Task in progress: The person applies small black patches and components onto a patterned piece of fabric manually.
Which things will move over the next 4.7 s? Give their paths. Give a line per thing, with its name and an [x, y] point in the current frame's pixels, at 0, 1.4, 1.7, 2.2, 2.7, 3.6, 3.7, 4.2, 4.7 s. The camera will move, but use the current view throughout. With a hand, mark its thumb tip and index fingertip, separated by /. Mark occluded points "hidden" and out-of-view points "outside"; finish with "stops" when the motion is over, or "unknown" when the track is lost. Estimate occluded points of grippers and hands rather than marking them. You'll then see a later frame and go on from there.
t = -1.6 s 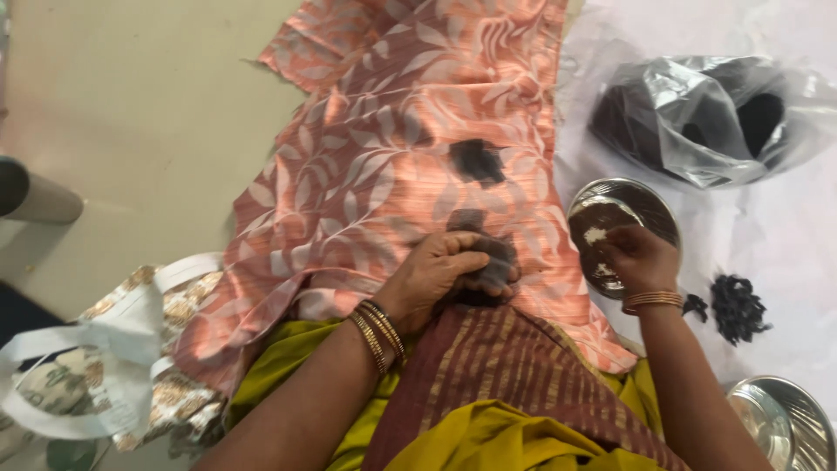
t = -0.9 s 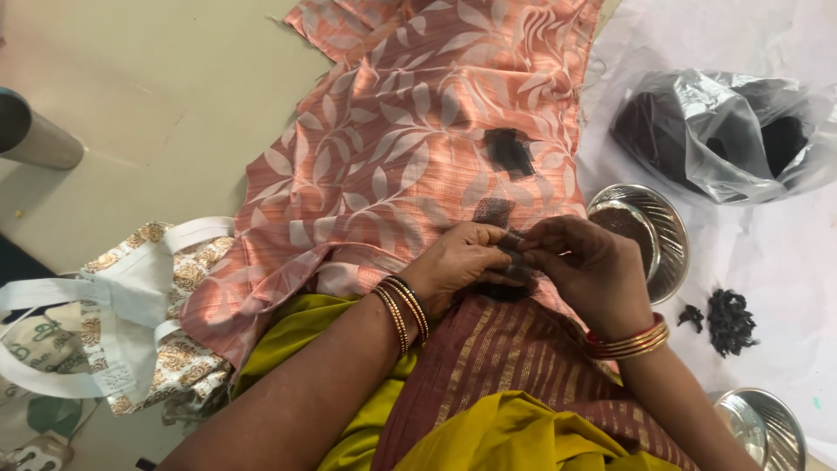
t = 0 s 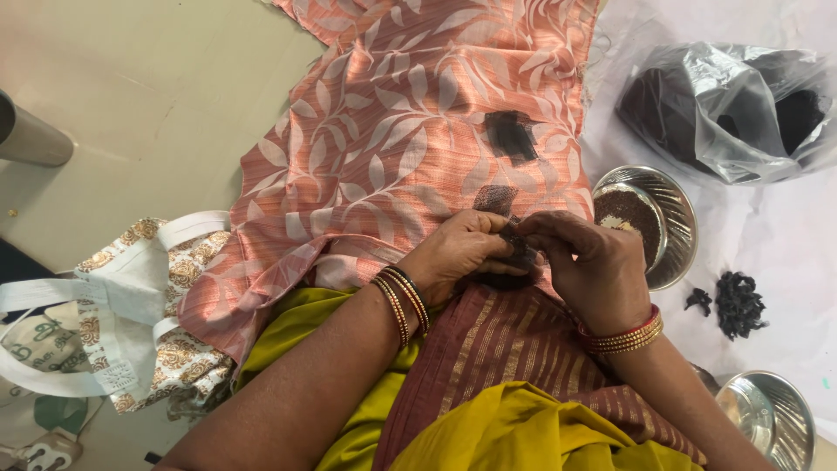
black mesh square: [515, 251] [519, 256] [523, 251] [516, 247] [520, 266] [518, 257] [520, 258] [523, 245] [533, 243]
left hand: [515, 247]/[535, 243] [511, 257]/[530, 250] [510, 256]/[526, 249] [509, 256]/[522, 252] [509, 261]/[521, 256] [508, 268]/[524, 263] [508, 268]/[523, 264] [511, 259]/[525, 244] [515, 253]/[530, 221]
right hand: [540, 237]/[528, 224] [540, 261]/[544, 246] [541, 256]/[552, 232] [532, 262]/[544, 227] [545, 287]/[540, 239] [534, 278]/[541, 230] [531, 276]/[538, 228] [537, 269]/[556, 198] [541, 269]/[560, 192]

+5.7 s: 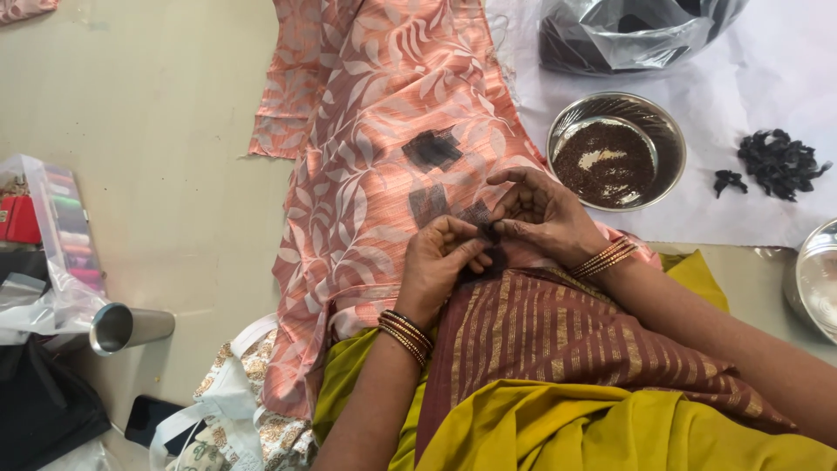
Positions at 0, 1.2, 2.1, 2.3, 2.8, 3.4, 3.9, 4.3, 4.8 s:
black mesh square: [487, 233] [483, 241] [480, 256] [483, 250] [479, 260] [493, 257] [479, 259] [492, 264] [494, 264]
left hand: [480, 242]/[476, 232] [481, 241]/[481, 235] [478, 251]/[480, 245] [478, 249]/[480, 244] [479, 259]/[477, 252] [485, 259]/[484, 255] [469, 256]/[469, 255] [482, 263]/[483, 262] [491, 270]/[486, 265]
right hand: [499, 229]/[491, 183] [490, 244]/[476, 197] [498, 248]/[474, 223] [491, 246]/[477, 207] [495, 254]/[468, 221] [501, 242]/[505, 209] [509, 283]/[470, 231] [518, 283]/[502, 258] [502, 286]/[510, 269]

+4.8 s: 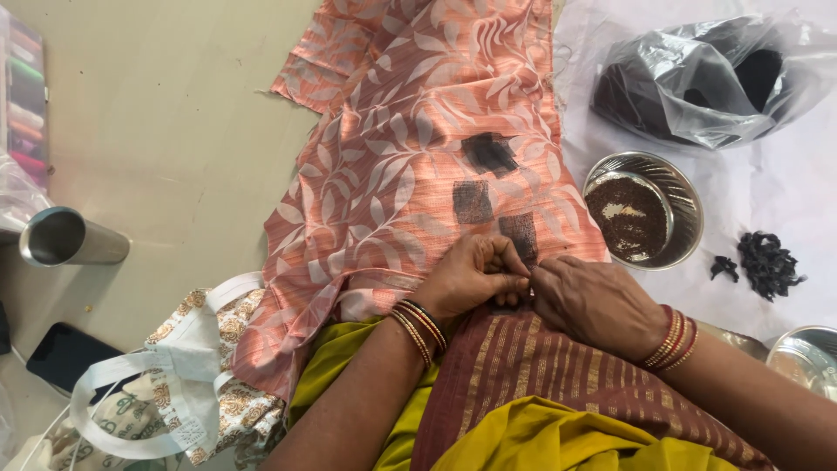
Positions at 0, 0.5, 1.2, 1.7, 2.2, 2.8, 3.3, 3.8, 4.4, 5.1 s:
black mesh square: [531, 279] [532, 273] [541, 269] [527, 271] [539, 268] [535, 259] [536, 263] [538, 251] [537, 266] [529, 266]
left hand: [526, 284]/[522, 277] [526, 273]/[530, 263] [536, 273]/[534, 270] [525, 273]/[523, 284] [537, 269]/[531, 267] [530, 262]/[529, 279] [539, 265]/[534, 265] [528, 245]/[534, 245] [533, 263]/[532, 274] [521, 262]/[521, 261]
right hand: [535, 303]/[546, 288] [543, 270]/[557, 287] [550, 270]/[546, 291] [556, 294]/[532, 263] [551, 263]/[552, 285] [555, 289]/[543, 255] [555, 255]/[563, 278] [540, 255]/[540, 284] [545, 267]/[564, 220] [541, 270]/[565, 214]

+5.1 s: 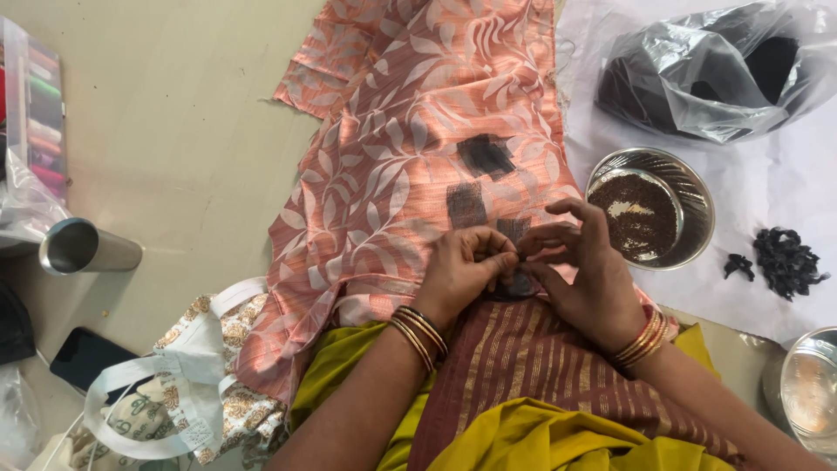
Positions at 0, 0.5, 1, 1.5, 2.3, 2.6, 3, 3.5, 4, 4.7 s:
black mesh square: [519, 263] [522, 259] [525, 256] [525, 249] [534, 247] [526, 251] [529, 256] stops
left hand: [513, 258]/[513, 258] [513, 256]/[511, 255] [517, 259]/[520, 258] [528, 267]/[514, 259] [535, 273]/[524, 255] [519, 254]/[510, 262] [523, 254]/[519, 273] [530, 270]/[518, 272] [513, 248]/[517, 266] [530, 267]/[524, 257]
right hand: [530, 267]/[553, 211] [536, 254]/[564, 220] [535, 250]/[569, 221] [530, 252]/[549, 220] [534, 249]/[529, 225] [537, 251]/[534, 220] [532, 282]/[514, 236] [541, 258]/[535, 230] [526, 299]/[501, 233] [536, 248]/[536, 218]

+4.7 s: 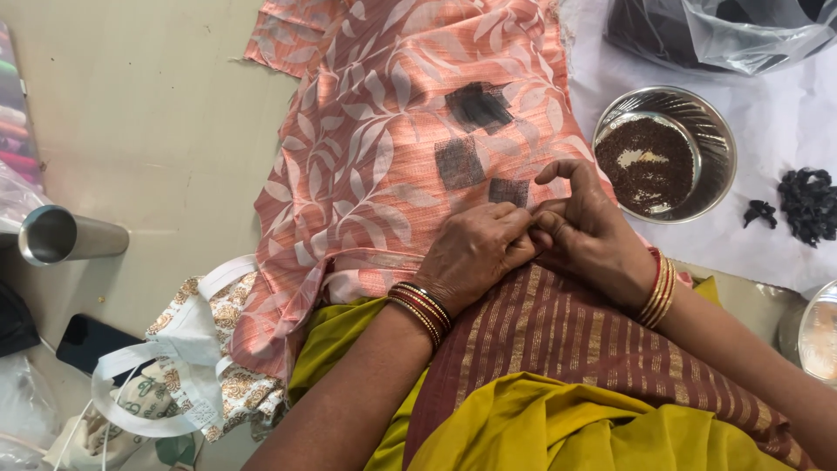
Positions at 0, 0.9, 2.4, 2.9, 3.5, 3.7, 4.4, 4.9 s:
black mesh square: [534, 228] [548, 211] hidden hidden hidden hidden hidden hidden
black mesh square: hidden hidden [463, 252] [458, 249] [466, 197] [465, 194] [460, 196] [468, 201]
left hand: [531, 238]/[524, 228] [533, 219]/[534, 193] [421, 171]/[428, 149] [405, 147]/[427, 134] [495, 213]/[492, 176] [472, 190]/[479, 185] [464, 190]/[474, 185] [474, 200]/[494, 188]
right hand: [537, 218]/[538, 185] [568, 222]/[550, 191] [744, 205]/[752, 197] [497, 227]/[506, 223] [519, 208]/[523, 201] [580, 180]/[579, 171] [612, 177]/[605, 166] [634, 168]/[630, 158]

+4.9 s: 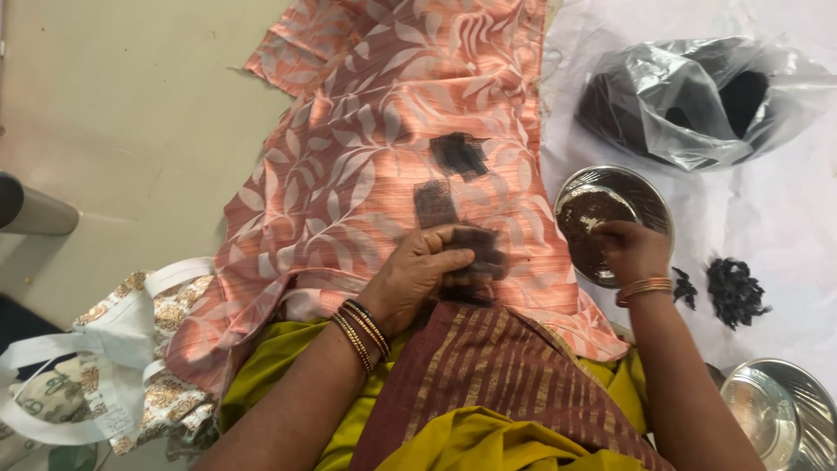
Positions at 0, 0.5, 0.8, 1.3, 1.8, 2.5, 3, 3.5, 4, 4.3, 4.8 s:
black mesh square: [475, 254] [478, 259] [474, 259] [476, 263] [479, 264] [479, 261] [488, 264] [492, 269] [494, 274] stops
left hand: [469, 250]/[487, 241] [477, 261]/[498, 247] [480, 263]/[499, 255] [480, 262]/[499, 253] [478, 264]/[500, 253] [478, 264]/[499, 249] [476, 267]/[499, 253] [475, 272]/[492, 256] [472, 276]/[482, 254] stops
right hand: [599, 239]/[596, 230] [547, 235]/[541, 223] [502, 255]/[490, 243] [513, 257]/[487, 248] [522, 246]/[497, 240] [577, 223]/[563, 212] [577, 237]/[569, 221] [524, 283]/[515, 273] [512, 289]/[509, 273] [511, 289]/[508, 274] [507, 283]/[504, 268]

